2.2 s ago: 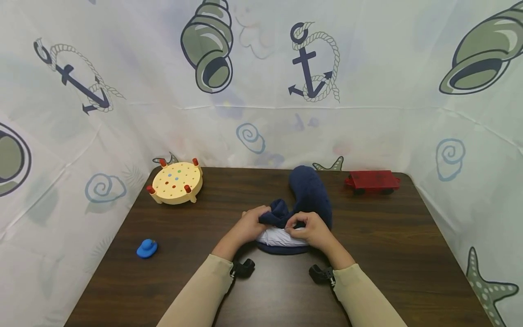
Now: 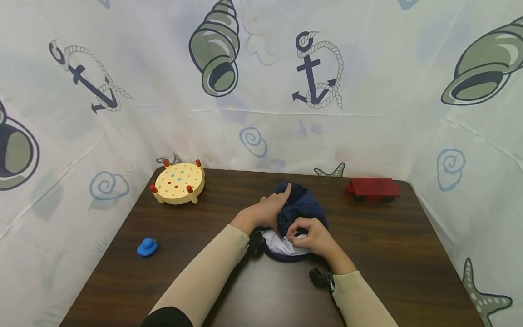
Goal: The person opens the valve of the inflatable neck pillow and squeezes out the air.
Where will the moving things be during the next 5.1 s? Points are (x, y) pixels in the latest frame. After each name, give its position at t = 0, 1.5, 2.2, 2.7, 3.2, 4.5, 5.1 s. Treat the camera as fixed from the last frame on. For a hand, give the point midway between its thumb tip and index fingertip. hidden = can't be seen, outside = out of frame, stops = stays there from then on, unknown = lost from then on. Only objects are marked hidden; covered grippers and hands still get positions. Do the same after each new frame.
left hand: (281, 209) (279, 220) (280, 218) (284, 222) (282, 219) (285, 224) (286, 225)

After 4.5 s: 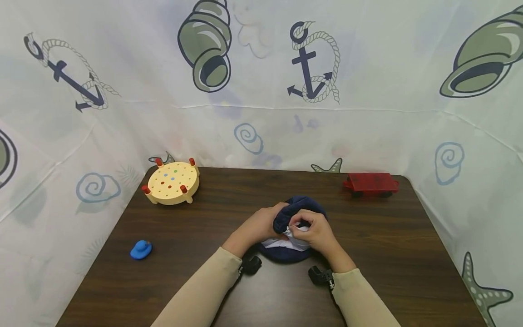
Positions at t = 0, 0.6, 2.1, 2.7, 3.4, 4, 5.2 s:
left hand: (283, 222) (284, 224) (276, 217) (274, 218) (277, 220) (274, 223) (269, 213)

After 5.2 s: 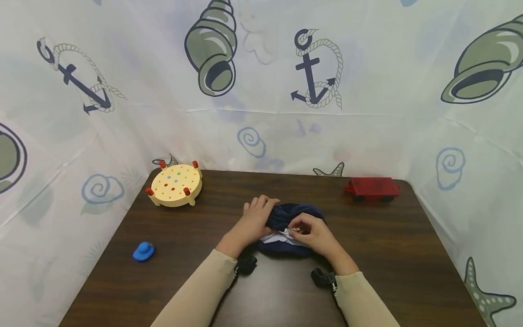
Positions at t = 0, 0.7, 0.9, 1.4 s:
left hand: (271, 216) (257, 241) (257, 244) (241, 197)
right hand: (283, 231) (284, 237) (287, 239) (320, 188)

